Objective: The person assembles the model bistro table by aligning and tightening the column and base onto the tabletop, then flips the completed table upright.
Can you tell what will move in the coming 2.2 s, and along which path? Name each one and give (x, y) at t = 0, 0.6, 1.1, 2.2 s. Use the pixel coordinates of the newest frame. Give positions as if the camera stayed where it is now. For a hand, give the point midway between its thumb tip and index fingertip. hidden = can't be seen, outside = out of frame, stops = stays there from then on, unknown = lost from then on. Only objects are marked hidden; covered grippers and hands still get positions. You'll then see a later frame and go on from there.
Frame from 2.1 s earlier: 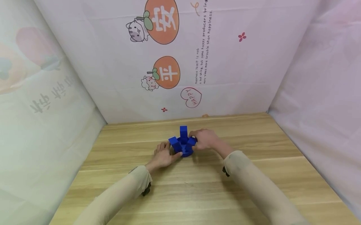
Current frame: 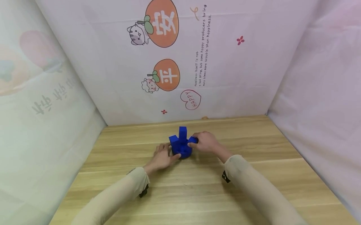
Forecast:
blue model table with round top: (181, 148) (177, 143) (174, 139) (177, 144)
blue square table leg: (192, 141) (190, 139) (184, 143) (186, 146)
left hand: (179, 148) (176, 144) (173, 140) (183, 138)

